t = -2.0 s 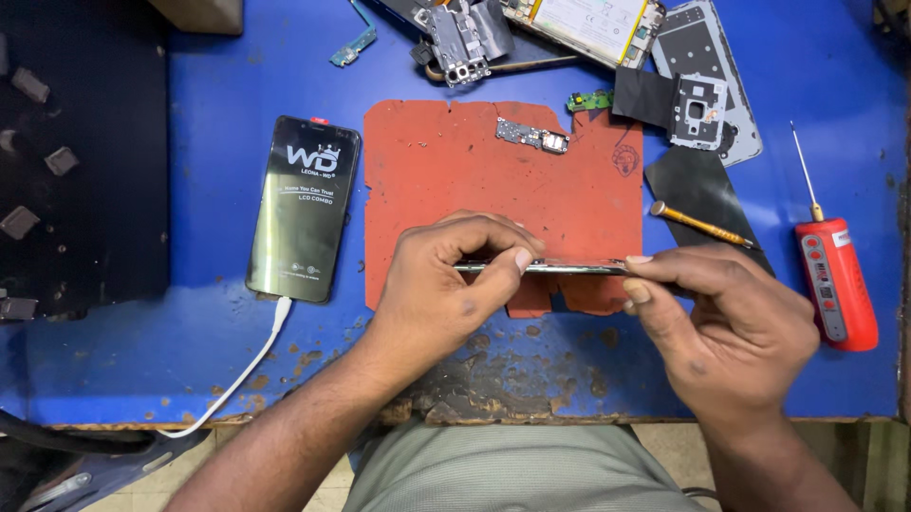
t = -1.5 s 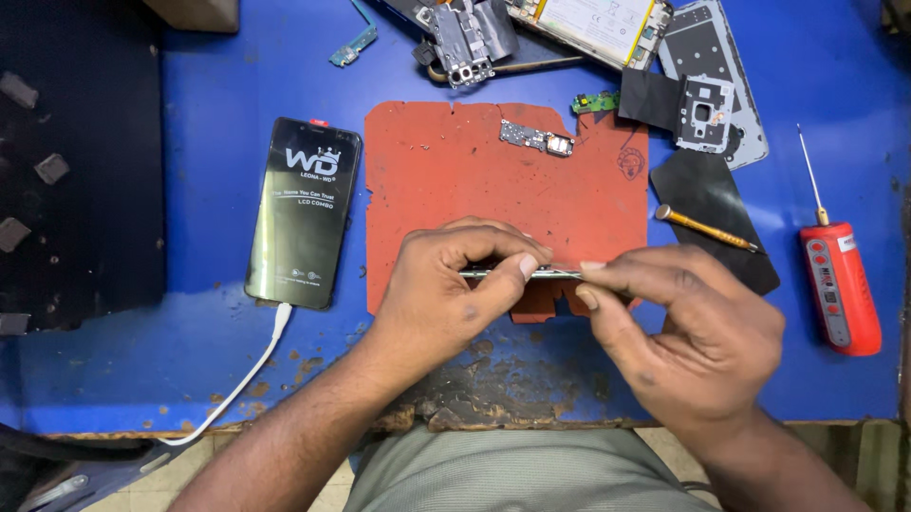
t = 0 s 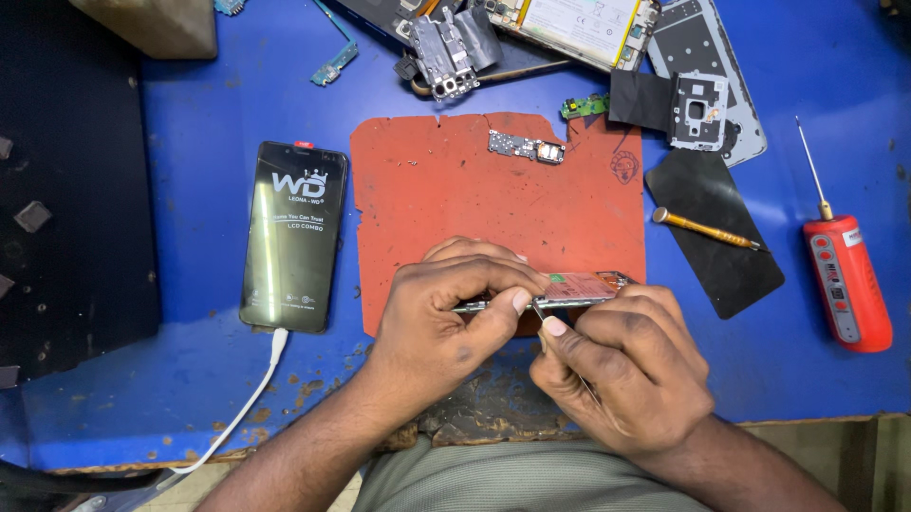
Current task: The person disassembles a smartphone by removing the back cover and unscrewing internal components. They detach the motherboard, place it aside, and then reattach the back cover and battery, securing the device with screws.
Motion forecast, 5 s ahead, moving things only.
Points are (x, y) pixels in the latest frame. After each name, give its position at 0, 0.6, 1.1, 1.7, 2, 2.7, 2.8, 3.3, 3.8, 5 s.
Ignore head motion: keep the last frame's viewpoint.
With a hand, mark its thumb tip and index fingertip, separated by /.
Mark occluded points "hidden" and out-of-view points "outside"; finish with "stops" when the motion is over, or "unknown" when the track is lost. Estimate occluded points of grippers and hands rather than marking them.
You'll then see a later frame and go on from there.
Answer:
thin metal pry tool: (569, 356) (572, 357) (573, 357) (624, 347) (628, 348) (607, 328) (606, 327) (605, 327) (608, 328) (619, 320)
left hand: (521, 297)/(531, 294) (521, 299)/(531, 293) (521, 297)/(531, 293) (523, 296)/(532, 289) (521, 290)/(534, 288) (523, 280)/(537, 280) stops
right hand: (532, 333)/(558, 335) (536, 334)/(561, 336) (539, 332)/(563, 334) (581, 311)/(604, 305) (591, 311)/(609, 302) (568, 301)/(580, 294) (567, 301)/(578, 294) (561, 302)/(579, 294) (561, 302)/(579, 293) (570, 296)/(584, 285)

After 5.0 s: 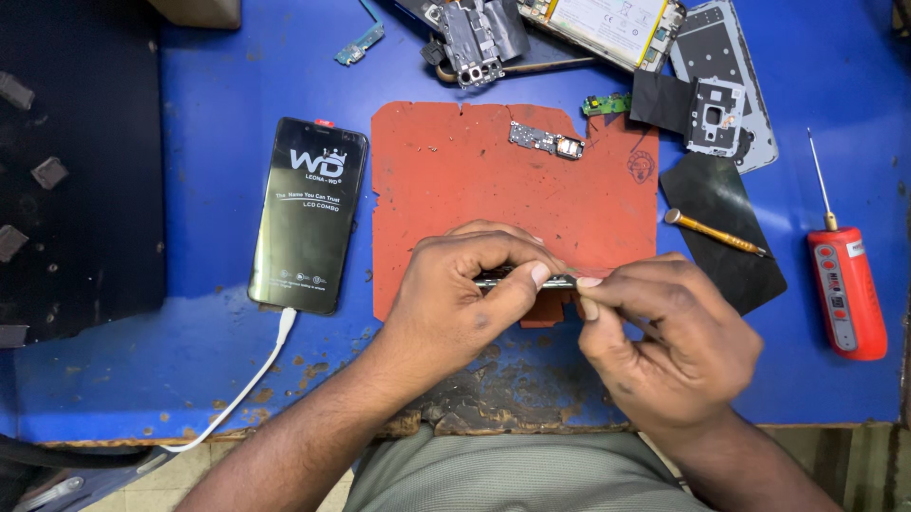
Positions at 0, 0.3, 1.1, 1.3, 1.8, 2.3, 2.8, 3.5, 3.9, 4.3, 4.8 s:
opened smartphone with exposed battery: (559, 282) (562, 280) (560, 274) (557, 274) (567, 275) (568, 275) (553, 281) (552, 264) stops
thin metal pry tool: (633, 316) (639, 302) (658, 242) (632, 245) (623, 254) (620, 256) (614, 263) (601, 285) (577, 307) (556, 308) (545, 307)
left hand: (536, 270)/(552, 274) (536, 268)/(552, 271) (520, 268)/(533, 260) (524, 270)/(534, 264) (536, 296)/(545, 270) (533, 289)/(545, 269) (536, 313)/(533, 271) (515, 315)/(518, 294) (518, 313)/(518, 299) (522, 306)/(515, 289) (524, 315)/(521, 289)
right hand: (584, 291)/(600, 279) (604, 282)/(618, 270) (656, 278)/(671, 249) (626, 287)/(642, 254) (621, 284)/(631, 262) (618, 285)/(630, 263) (610, 293)/(629, 271) (608, 306)/(602, 291) (594, 312)/(592, 295) (576, 320)/(576, 300) (566, 321)/(563, 302)

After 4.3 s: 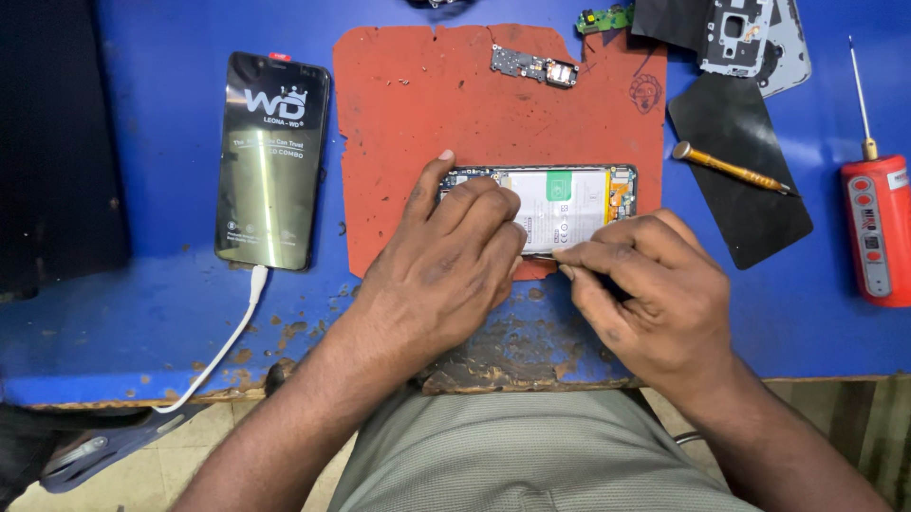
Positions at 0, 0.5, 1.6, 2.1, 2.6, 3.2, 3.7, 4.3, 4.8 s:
thin metal pry tool: (549, 257) (539, 256) (558, 255) (560, 255) (558, 252) (557, 250) (595, 234) (598, 242) (580, 188)
left hand: (513, 256)/(505, 238) (515, 266)/(511, 237) (501, 287)/(496, 273) (503, 290)/(518, 257) (504, 288)/(522, 258) (491, 285)/(522, 252) (488, 276)/(524, 245) (503, 260)/(504, 175) (514, 251)/(491, 169)
right hand: (572, 269)/(572, 247) (562, 271)/(557, 250) (579, 264)/(581, 248) (577, 267)/(578, 248) (578, 269)/(575, 249) (581, 264)/(582, 242) (612, 244)/(618, 231) (615, 245)/(620, 229) (582, 215)/(583, 200)

